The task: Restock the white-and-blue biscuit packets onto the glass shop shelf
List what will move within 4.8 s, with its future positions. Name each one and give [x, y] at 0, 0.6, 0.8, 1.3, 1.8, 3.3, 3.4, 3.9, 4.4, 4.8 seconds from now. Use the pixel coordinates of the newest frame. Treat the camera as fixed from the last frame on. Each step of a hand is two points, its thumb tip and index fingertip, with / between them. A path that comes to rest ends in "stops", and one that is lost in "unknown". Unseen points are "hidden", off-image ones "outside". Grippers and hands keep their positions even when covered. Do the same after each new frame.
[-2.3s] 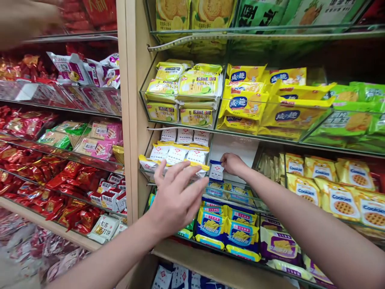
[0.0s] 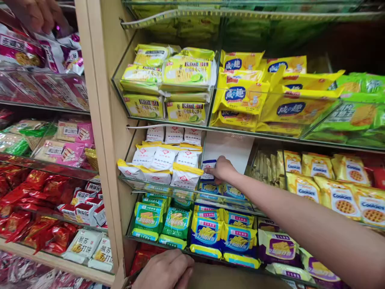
white-and-blue biscuit packet: hidden hidden hidden hidden hidden hidden [261, 182] [211, 176] stops
left hand: [185, 270]/[193, 270] [187, 272]/[195, 270] [188, 273]/[194, 271] [196, 274]/[198, 271] [193, 287]/[203, 281] outside [174, 278]/[185, 260] [164, 267]/[174, 256] [164, 269]/[172, 258] [165, 266]/[171, 257]
right hand: [201, 170]/[215, 166] [203, 175]/[214, 179] [207, 178]/[219, 179] outside outside unknown

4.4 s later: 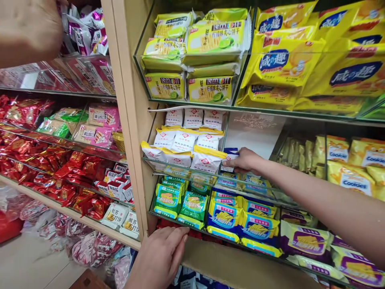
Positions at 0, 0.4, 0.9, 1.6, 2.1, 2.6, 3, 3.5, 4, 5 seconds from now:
white-and-blue biscuit packet: hidden hidden hidden hidden outside [232, 209] [229, 161] stops
left hand: [184, 240]/[190, 233] [184, 238]/[190, 232] [189, 237]/[191, 234] [191, 248]/[198, 237] outside [210, 253]/[215, 242] [199, 236]/[199, 235] [198, 235]/[201, 236] [198, 236]/[201, 236] [197, 239]/[200, 239]
right hand: [219, 166]/[230, 161] [220, 166]/[232, 163] outside outside outside unknown

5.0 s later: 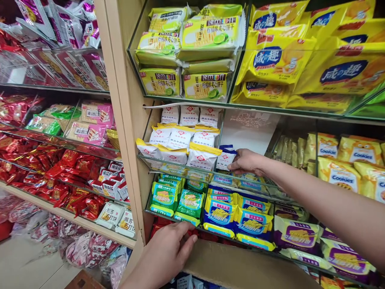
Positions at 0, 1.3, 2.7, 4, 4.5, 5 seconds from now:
white-and-blue biscuit packet: hidden hidden hidden outside [253, 158] [225, 163]
left hand: [193, 236]/[196, 236] [193, 235]/[197, 236] [195, 237]/[195, 237] outside [188, 234]/[190, 227] [186, 237]/[189, 235]
right hand: [227, 169]/[229, 159] [226, 169]/[233, 162] [239, 166]/[246, 160] outside [252, 164]/[255, 158] [224, 171]/[232, 153]

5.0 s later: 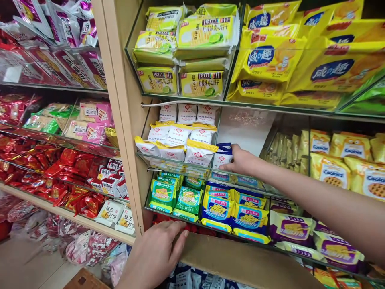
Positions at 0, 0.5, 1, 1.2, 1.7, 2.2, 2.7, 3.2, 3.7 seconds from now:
white-and-blue biscuit packet: hidden hidden hidden hidden outside [293, 164] [224, 160] stops
left hand: [185, 232]/[187, 230] [188, 233]/[187, 229] [191, 237]/[188, 232] [190, 235]/[189, 229] outside [187, 245]/[190, 224] [182, 232]/[184, 230] stops
right hand: [222, 168]/[229, 151] [219, 160]/[233, 139] outside outside/[213, 280] outside [297, 183]/[292, 165] [222, 168]/[229, 147] [217, 172]/[223, 145] [214, 165]/[227, 138]

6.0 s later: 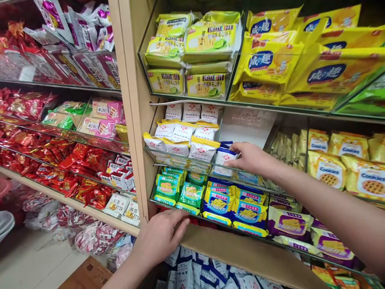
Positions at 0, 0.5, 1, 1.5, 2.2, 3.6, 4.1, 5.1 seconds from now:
white-and-blue biscuit packet: hidden hidden hidden hidden outside [289, 158] [223, 164] [226, 163]
left hand: [186, 221]/[191, 219] [186, 221]/[191, 220] [189, 222]/[190, 219] [190, 223]/[192, 217] [219, 285]/[220, 272] [188, 244]/[198, 228] [183, 227]/[183, 232] [186, 229]/[183, 234]
right hand: [225, 164]/[228, 155] [224, 168]/[229, 158] [238, 184]/[243, 184] outside outside [294, 175]/[297, 150] [227, 165]/[231, 157] outside

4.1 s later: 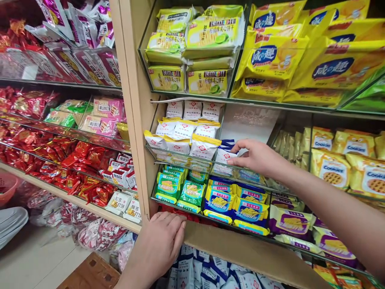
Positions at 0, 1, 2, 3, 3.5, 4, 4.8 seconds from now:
white-and-blue biscuit packet: hidden hidden outside outside hidden hidden [244, 154]
left hand: [183, 224]/[184, 229] [187, 226]/[184, 231] [217, 283]/outside [219, 283]/[221, 276] [195, 246]/[204, 229] [186, 217]/[190, 215] [187, 219]/[189, 219]
right hand: [228, 163]/[233, 155] outside outside outside/[239, 288] unknown

